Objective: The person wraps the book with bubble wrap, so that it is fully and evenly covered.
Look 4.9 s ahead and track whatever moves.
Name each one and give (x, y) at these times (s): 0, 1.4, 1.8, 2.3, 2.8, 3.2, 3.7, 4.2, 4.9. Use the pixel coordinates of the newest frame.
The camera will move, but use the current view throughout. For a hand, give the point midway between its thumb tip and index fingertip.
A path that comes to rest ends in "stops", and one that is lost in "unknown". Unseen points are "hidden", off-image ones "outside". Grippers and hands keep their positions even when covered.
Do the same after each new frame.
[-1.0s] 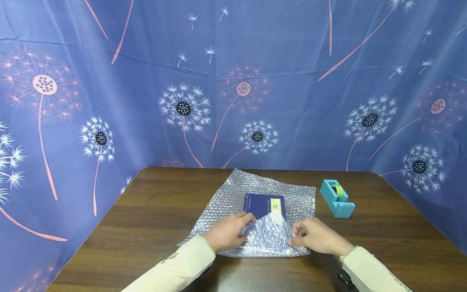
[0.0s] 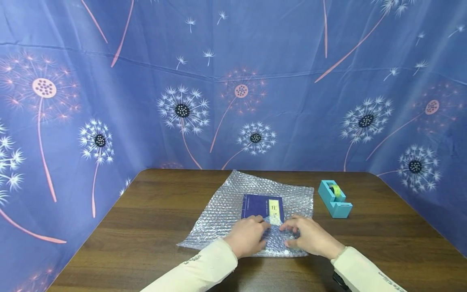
right hand: (286, 242) (305, 216) (314, 220) (312, 224) (307, 225) (303, 218) (291, 215) (283, 216) (286, 226)

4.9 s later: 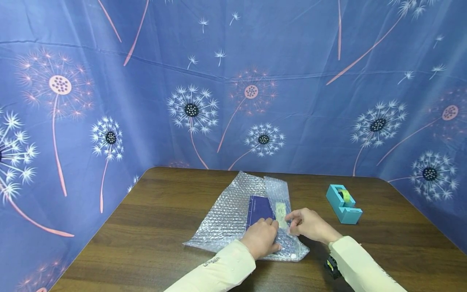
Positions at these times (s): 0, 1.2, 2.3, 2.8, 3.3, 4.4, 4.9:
left hand: (282, 242) (282, 240) (282, 241) (265, 231) (235, 219) (210, 232) (210, 235)

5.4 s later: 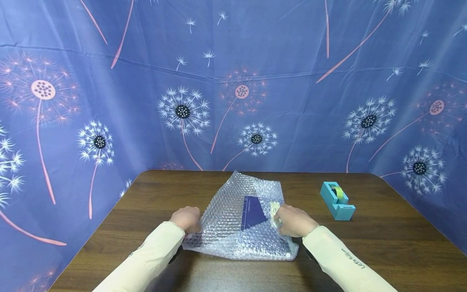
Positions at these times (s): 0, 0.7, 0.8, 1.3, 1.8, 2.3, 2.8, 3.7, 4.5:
clear bubble wrap sheet: (248, 222) (247, 222) (247, 222) (251, 222) (259, 222) (263, 222) stops

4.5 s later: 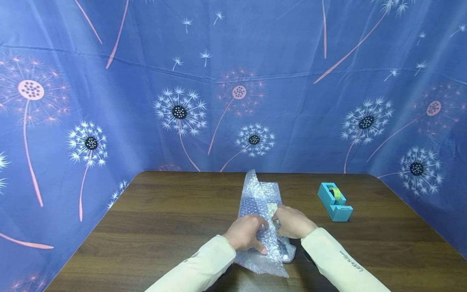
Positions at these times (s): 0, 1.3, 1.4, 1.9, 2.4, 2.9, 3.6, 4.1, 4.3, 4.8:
right hand: (282, 232) (281, 231) (281, 231) (280, 230) (279, 226) (282, 198) (282, 187) (280, 187) (278, 188) (280, 193)

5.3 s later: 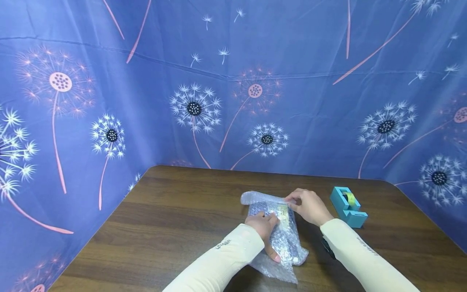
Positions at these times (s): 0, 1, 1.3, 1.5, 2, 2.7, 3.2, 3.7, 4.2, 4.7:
right hand: (292, 205) (293, 219) (293, 219) (292, 220) (289, 222) (289, 227) (289, 227) unknown

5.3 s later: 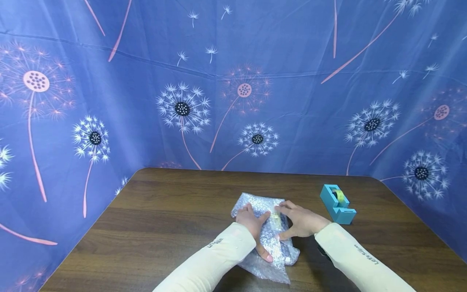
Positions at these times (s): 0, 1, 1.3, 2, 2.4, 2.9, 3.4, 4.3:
right hand: (281, 225) (290, 219) (302, 215) (350, 204) (362, 204) (358, 209) stops

